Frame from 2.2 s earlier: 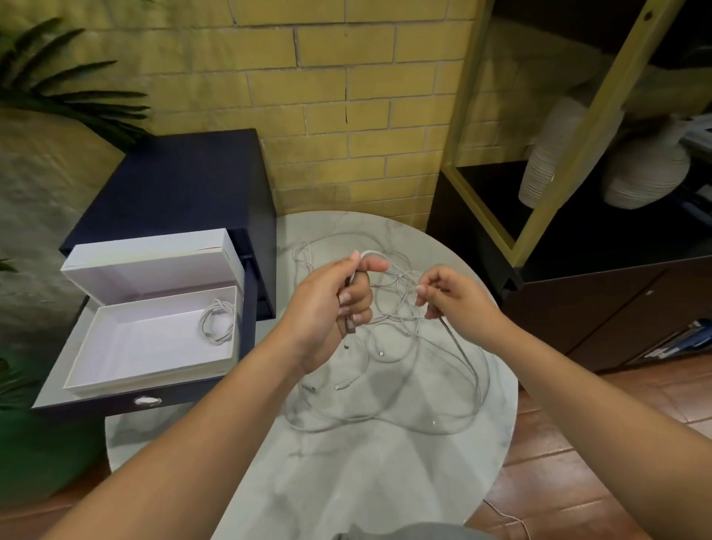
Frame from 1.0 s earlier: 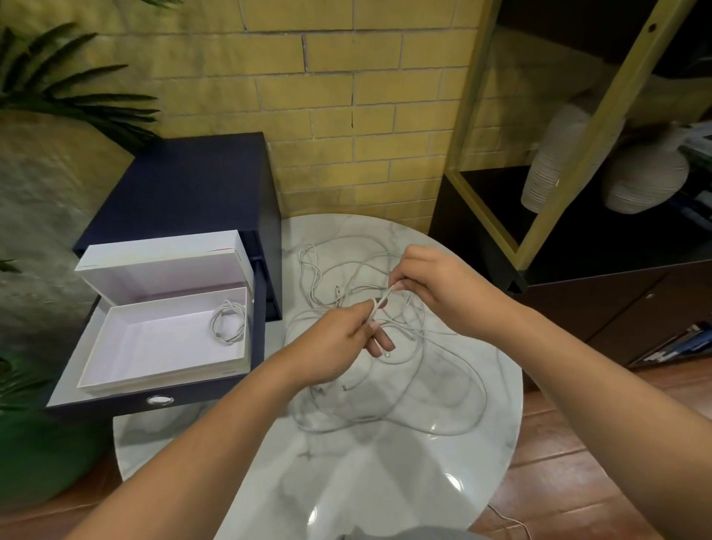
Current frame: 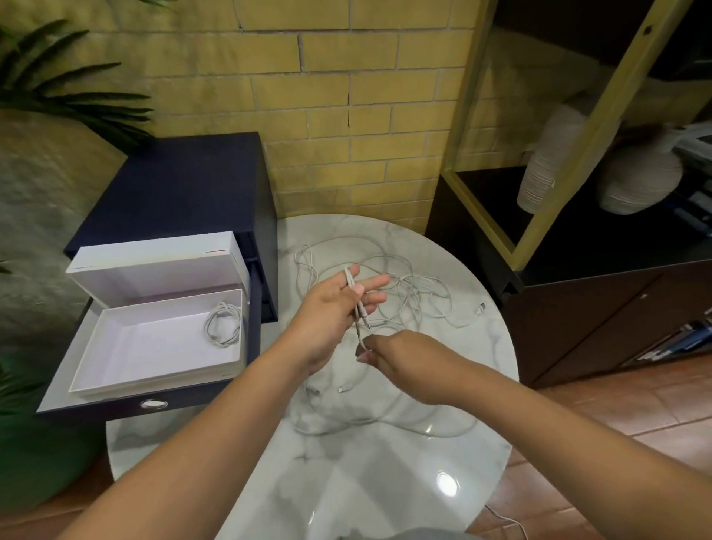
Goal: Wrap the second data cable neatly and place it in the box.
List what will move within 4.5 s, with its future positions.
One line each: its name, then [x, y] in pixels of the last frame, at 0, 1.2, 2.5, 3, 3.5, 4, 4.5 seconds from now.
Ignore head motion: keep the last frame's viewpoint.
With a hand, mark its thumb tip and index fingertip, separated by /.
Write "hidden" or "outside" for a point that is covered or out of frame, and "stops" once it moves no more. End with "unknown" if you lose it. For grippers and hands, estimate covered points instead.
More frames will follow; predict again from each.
white data cable: [358, 312] [379, 300] [353, 293] [369, 306] [373, 296] [361, 289] [374, 325]
left hand: [358, 283]/[364, 262] [374, 301]/[395, 317] [354, 292]/[359, 262] [368, 309]/[359, 331] [363, 290]/[391, 303] [367, 296]/[370, 266] [381, 329]/[379, 346]
right hand: [359, 354]/[370, 359] [402, 284]/[399, 286] [369, 346]/[369, 347] [393, 288]/[394, 295] [409, 277]/[407, 284] [382, 357]/[364, 351] [389, 315]/[387, 317]

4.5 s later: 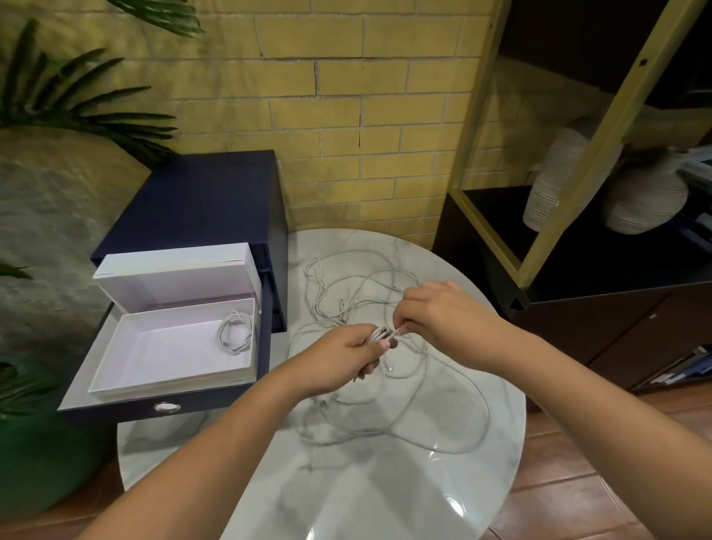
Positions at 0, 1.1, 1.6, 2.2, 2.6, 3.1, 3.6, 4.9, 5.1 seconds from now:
white data cable: [382, 335] [376, 332] [373, 334] [365, 320] [367, 329] [359, 324] stops
left hand: [389, 339]/[386, 356] [371, 299]/[375, 335] [366, 288]/[371, 307] [354, 291]/[356, 311] [359, 301]/[362, 310] [360, 297]/[361, 297] [357, 303]/[355, 321] [355, 304]/[358, 317] [373, 310]/[368, 314]
right hand: [396, 325]/[394, 327] [377, 332]/[373, 326] [376, 330]/[367, 300] [368, 324]/[382, 297] [382, 322]/[375, 307] [363, 333]/[366, 340] [382, 317]/[381, 332] [384, 306]/[379, 307] [391, 298]/[385, 298]

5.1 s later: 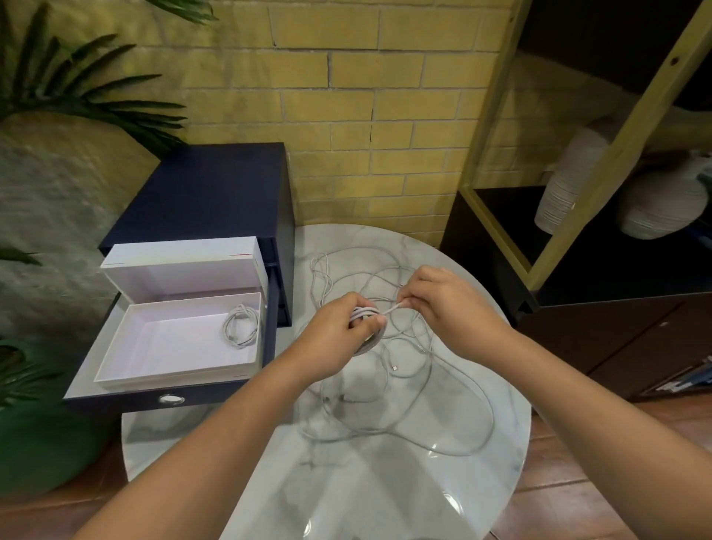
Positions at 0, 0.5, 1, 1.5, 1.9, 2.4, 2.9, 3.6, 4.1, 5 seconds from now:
white data cable: [368, 326] [379, 329] [379, 329] [382, 330] [387, 339] [377, 339] [378, 341] [370, 334] [376, 343] [372, 325]
left hand: [381, 310]/[376, 313] [378, 290]/[375, 321] [372, 292]/[376, 321] [377, 307]/[383, 294] [383, 308]/[371, 310] [376, 310]/[367, 327] [380, 318]/[367, 314] [368, 308]/[361, 311] [369, 316]/[368, 331] [361, 310]/[366, 321]
right hand: [400, 298]/[394, 298] [384, 317]/[383, 312] [379, 328]/[372, 317] [384, 320]/[382, 294] [384, 323]/[382, 294] [384, 329]/[372, 295] [381, 333]/[381, 323] [385, 338]/[379, 357] [394, 319]/[398, 321] [382, 325]/[388, 316]

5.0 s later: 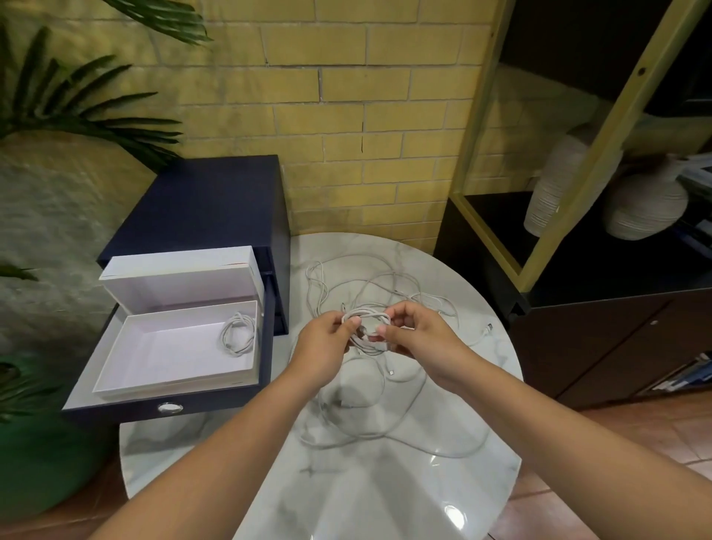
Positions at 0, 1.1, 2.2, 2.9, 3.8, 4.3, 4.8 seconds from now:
white data cable: [366, 328] [357, 324] [216, 329] [228, 331] [236, 334] stops
left hand: [355, 314]/[360, 325] [343, 301]/[350, 317] [211, 314]/[211, 316] [225, 313]/[220, 315] [236, 345]/[242, 309] [233, 334]/[240, 298] [257, 309]/[265, 308]
right hand: [376, 328]/[381, 320] [365, 325]/[374, 317] [226, 329]/[238, 307] [238, 338]/[247, 300] [245, 332]/[253, 300] [244, 332]/[252, 298] [309, 332]/[313, 319]

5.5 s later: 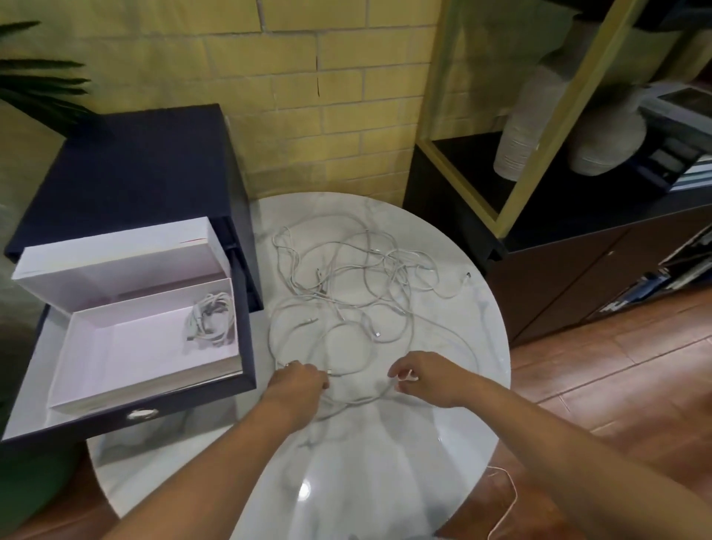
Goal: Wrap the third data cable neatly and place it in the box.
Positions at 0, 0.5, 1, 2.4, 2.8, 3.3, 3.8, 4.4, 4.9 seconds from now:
white data cable: [373, 384] [383, 322] [390, 206] [391, 257] [357, 290] [366, 291] [370, 270] [365, 266] [367, 264]
left hand: [308, 390]/[326, 380] [358, 318]/[357, 319] [326, 294]/[334, 309] [346, 231]/[378, 248] [352, 239]/[376, 235] [360, 268]/[380, 281] [372, 256]/[382, 274] [366, 242]/[382, 241] [371, 244]/[384, 243]
right hand: [395, 383]/[388, 374] [404, 337]/[400, 345] [462, 196]/[446, 200] [410, 251]/[419, 257] [380, 321]/[386, 326] [384, 285]/[382, 284] [383, 253]/[391, 246] [371, 298]/[374, 305] [377, 298]/[386, 298]

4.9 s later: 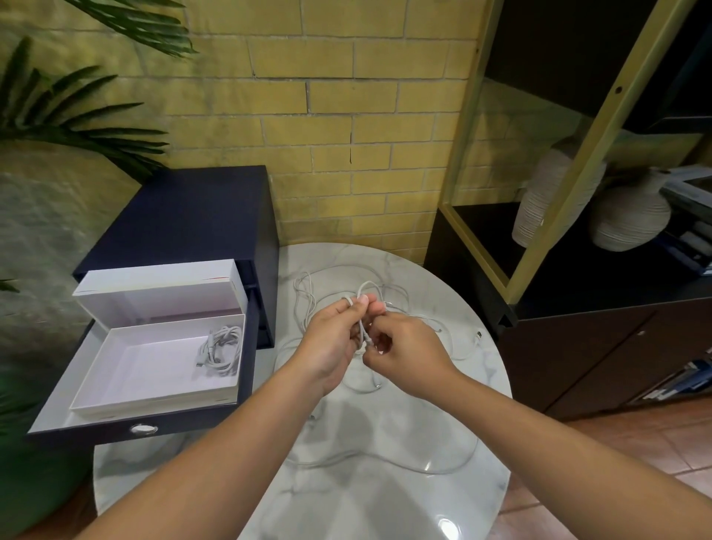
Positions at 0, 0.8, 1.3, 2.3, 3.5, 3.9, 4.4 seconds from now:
white data cable: [365, 315] [363, 316] [360, 316] [361, 329] [367, 335] [366, 332] [354, 313]
left hand: [367, 297]/[380, 297] [361, 295]/[377, 295] [354, 297]/[372, 298] [351, 282]/[382, 284] [361, 341]/[378, 300] [372, 336]/[358, 350] [355, 315]/[351, 334]
right hand: [369, 349]/[376, 350] [363, 347]/[365, 344] [365, 348]/[366, 340] [384, 319]/[383, 334] [383, 365]/[381, 357] [375, 328]/[372, 327] [378, 353]/[366, 322]

